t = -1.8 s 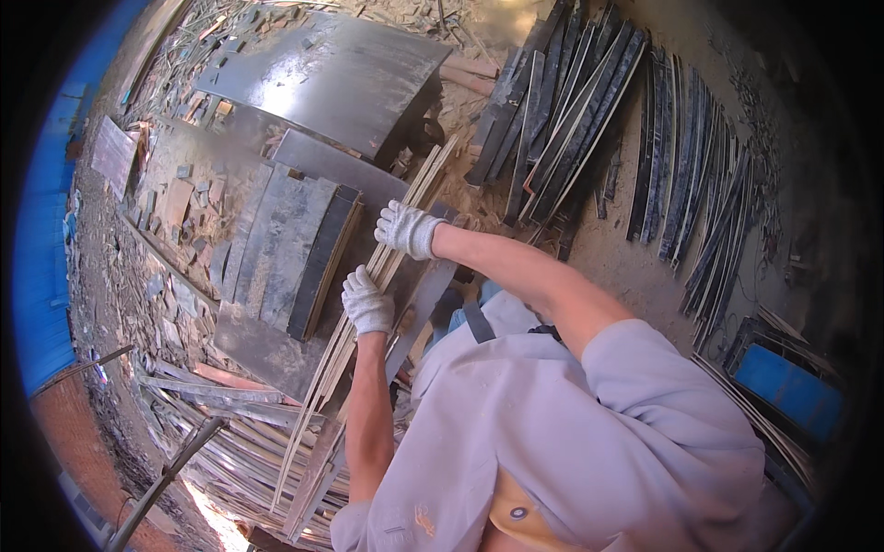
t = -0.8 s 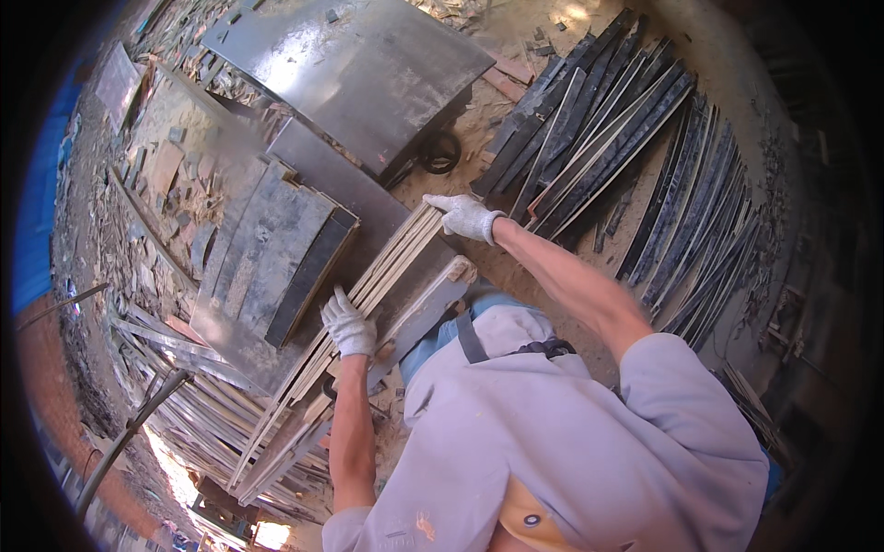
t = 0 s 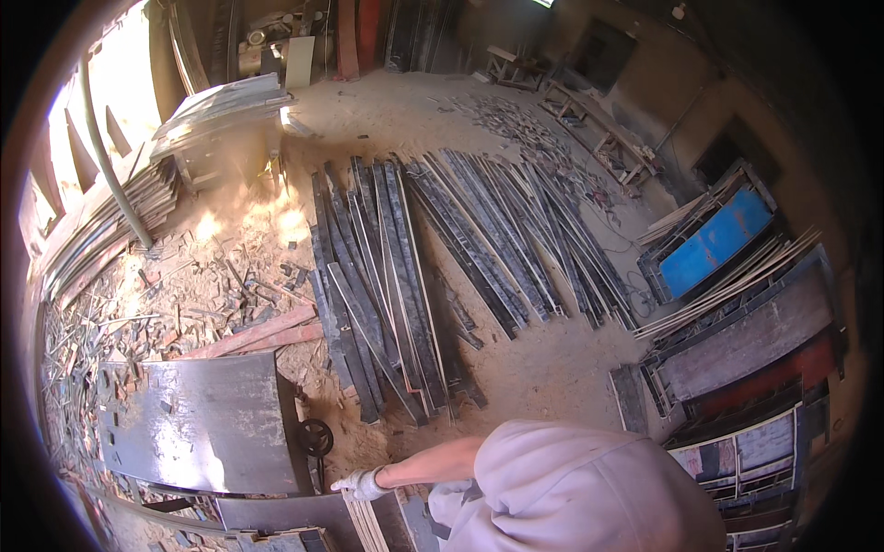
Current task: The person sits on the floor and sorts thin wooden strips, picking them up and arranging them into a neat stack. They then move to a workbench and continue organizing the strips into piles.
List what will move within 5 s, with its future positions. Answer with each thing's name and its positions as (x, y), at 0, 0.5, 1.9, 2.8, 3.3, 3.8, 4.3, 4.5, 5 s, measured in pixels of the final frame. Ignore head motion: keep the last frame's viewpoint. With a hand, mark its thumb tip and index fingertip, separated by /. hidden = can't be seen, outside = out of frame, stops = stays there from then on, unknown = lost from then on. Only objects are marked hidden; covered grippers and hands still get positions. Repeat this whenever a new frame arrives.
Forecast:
bundle of long plywood strips: (373, 541) (370, 545) outside outside outside outside outside outside outside
sliding saw table with fence: (283, 531) (283, 531) outside outside outside outside outside outside outside
right hand: (343, 498)/(329, 488) (389, 544)/(343, 539) (332, 538)/(317, 539) (331, 539)/(313, 542) (334, 541)/(311, 543) (328, 542)/(303, 542) (331, 534)/(309, 534) (335, 529)/(318, 532) (272, 521)/(250, 523)

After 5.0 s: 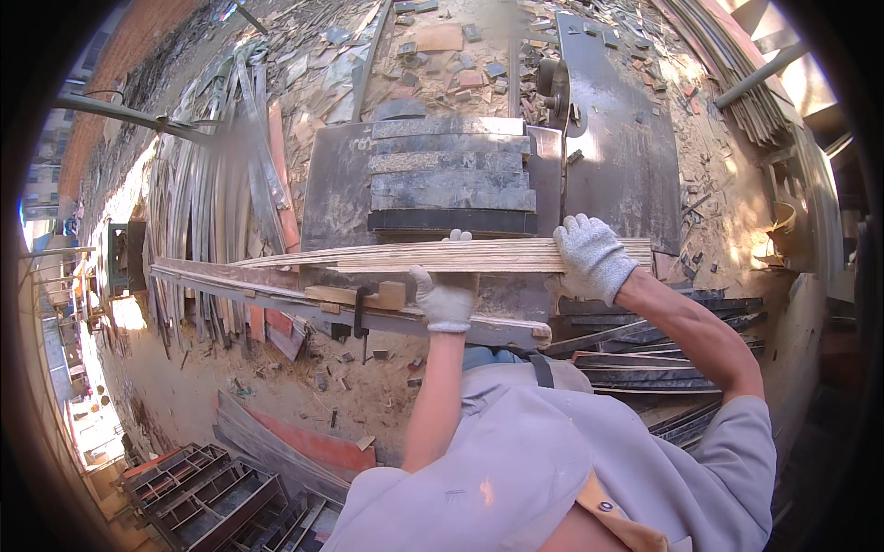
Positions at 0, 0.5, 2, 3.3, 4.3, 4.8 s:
bundle of long plywood strips: (435, 257) (363, 216) (626, 338) (591, 337) (615, 321) (615, 317)
sliding saw table with fence: (435, 225) (435, 225) (435, 225) (435, 225) (467, 231) (468, 227)
left hand: (415, 274)/(450, 245) (433, 259)/(431, 212) (576, 347)/(582, 323) (475, 321)/(471, 303) (473, 295)/(468, 290) (473, 292)/(467, 287)
right hand: (565, 273)/(568, 247) (536, 310)/(561, 271) (685, 318)/(684, 335) (643, 326)/(646, 347) (642, 321)/(640, 307) (644, 316)/(642, 303)

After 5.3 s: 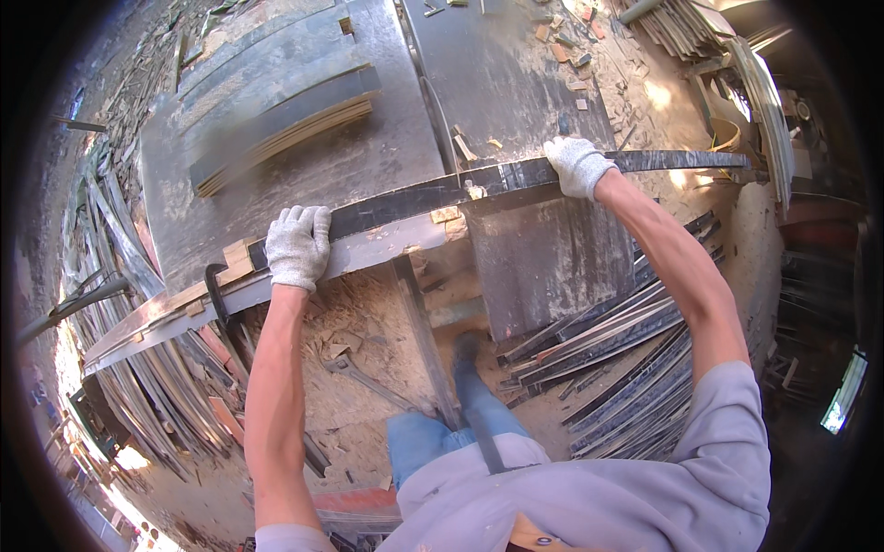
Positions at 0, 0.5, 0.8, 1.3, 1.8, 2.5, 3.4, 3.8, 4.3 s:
bundle of long plywood strips: (518, 175) (627, 225) (622, 198) (593, 117) (586, 119) (583, 117) (579, 116) stops
sliding saw table with fence: (290, 145) (287, 137) (284, 154) (290, 241) (292, 250) stops
bunch of short black plywood strips: hidden (361, 207) (363, 226) (388, 327) (336, 279) (285, 181) (278, 156) (276, 167) (275, 148)
left hand: (325, 213)/(319, 215) (349, 208)/(330, 204) (363, 240)/(340, 217) (381, 352)/(367, 307) (322, 309)/(302, 259) (270, 197)/(269, 162) (252, 176)/(257, 146) (253, 177)/(261, 145) (256, 165)/(260, 128)
right hand: (565, 170)/(554, 158) (589, 240)/(578, 223) (594, 239)/(577, 213) (574, 154)/(551, 127) (576, 156)/(552, 129) (579, 156)/(548, 121) (578, 154)/(547, 120) (573, 149)/(547, 118) (569, 148)/(549, 117)

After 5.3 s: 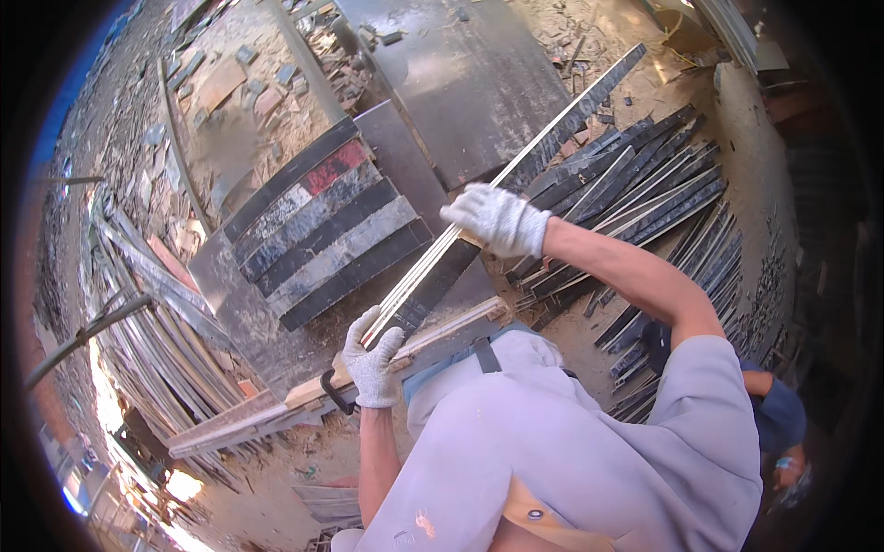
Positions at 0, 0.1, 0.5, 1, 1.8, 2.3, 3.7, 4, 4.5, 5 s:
bundle of long plywood strips: (504, 193) (501, 201) (511, 205) (545, 224) (543, 255) (552, 259) (616, 240) (606, 291) (606, 329) (572, 361)
sliding saw table with fence: (345, 276) (345, 276) (345, 276) (345, 276) (345, 276) (351, 272) (339, 249) (348, 280) (432, 388) (432, 388)
short black strip with splintered end: (428, 287) (436, 296) (432, 312) (289, 364) (379, 439) stops
short black plywood strips: hidden hidden hidden hidden hidden hidden (432, 296) (445, 333) (436, 388) (444, 402)
left hand: (400, 332)/(377, 311) (396, 355)/(371, 332) (393, 368)/(365, 346) (291, 424)/(279, 416) (418, 335)/(403, 315) (412, 326)/(404, 319) (406, 302)/(395, 298) (434, 338)/(417, 328) (422, 393)/(409, 384) (491, 428)/(486, 416)
right hand: (471, 235)/(447, 213) (524, 198)/(495, 159) (544, 175)/(536, 168) (578, 208)/(570, 198) (545, 246)/(545, 243) (541, 252)/(541, 247) (589, 245)/(570, 232) (586, 311)/(568, 305) (587, 342)/(571, 343) (557, 370)/(540, 365)

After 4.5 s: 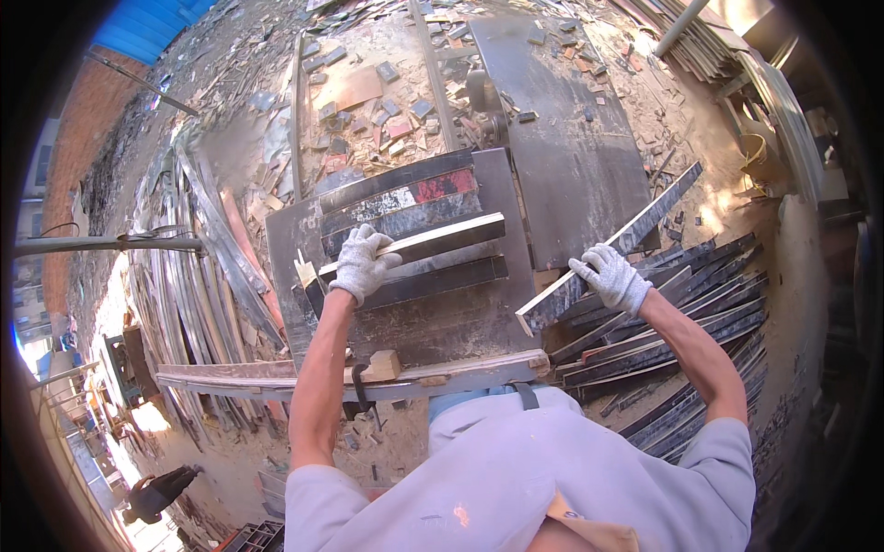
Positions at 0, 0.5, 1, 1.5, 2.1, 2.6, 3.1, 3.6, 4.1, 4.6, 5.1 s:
bundle of long plywood strips: (613, 255) (573, 296) (578, 332) (573, 355) (572, 348) (567, 341) (623, 385) (617, 360) (539, 351) (534, 355) (535, 364)
sliding saw table with fence: (407, 283) (407, 283) (407, 283) (407, 283) (422, 294) (429, 296) (413, 292) (412, 312) (412, 312) (412, 312) (424, 314)
short black plywood strips with gray patch: hidden hidden hidden hidden hidden hidden (473, 361) (432, 302) (423, 287) stops
left hand: (398, 261)/(389, 245) (456, 366)/(455, 351) (460, 367)/(463, 347) (468, 371)/(464, 361) (462, 359)/(459, 354) (460, 350)/(455, 344) (470, 358)/(460, 346) (423, 308)/(411, 292) (487, 377)/(484, 347) (463, 376)/(454, 359) (464, 377)/(464, 364)
right hand: (593, 280)/(573, 261) (554, 320)/(535, 289) (623, 317)/(619, 308) (614, 342)/(612, 336) (619, 339)/(609, 318) (619, 333)/(611, 310) (617, 396)/(629, 369) (610, 375)/(623, 342) (514, 367)/(499, 337) (607, 339)/(602, 327) (594, 366)/(595, 342)

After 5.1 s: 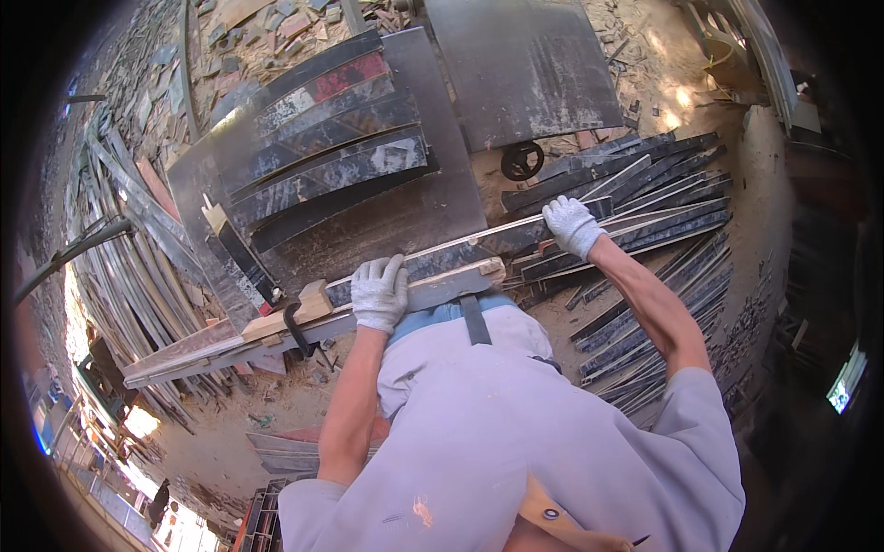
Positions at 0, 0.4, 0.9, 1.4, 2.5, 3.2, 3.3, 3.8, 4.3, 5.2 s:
bundle of long plywood strips: (483, 247) (498, 232) (482, 224) (480, 219) (409, 258) (406, 255) (405, 254) (402, 253) (398, 253) (392, 247)
sliding saw table with fence: (338, 207) (353, 199) (348, 200) (343, 191) (328, 191) (332, 190) (334, 189) (327, 184) (328, 190) (317, 179)
short mottled black strip: hidden hidden hidden hidden (498, 211) (441, 216) (439, 214) (433, 205) (438, 203) (426, 199)
left hand: (402, 273)/(400, 258) (395, 263)/(392, 251) (390, 251)/(386, 243) (383, 245)/(378, 238) (389, 259)/(386, 253) (386, 255)/(383, 250) (387, 254)/(383, 248) (385, 251)/(381, 244) (384, 250)/(379, 244) (378, 245)/(374, 239)
right hand: (554, 245)/(551, 217) (556, 221)/(546, 196) (562, 210)/(555, 189) (555, 210)/(553, 180) (491, 214)/(469, 192) (419, 212)/(418, 203) (420, 214)/(420, 207) (404, 203)/(406, 199) (421, 206)/(419, 199) (405, 214)/(405, 205)

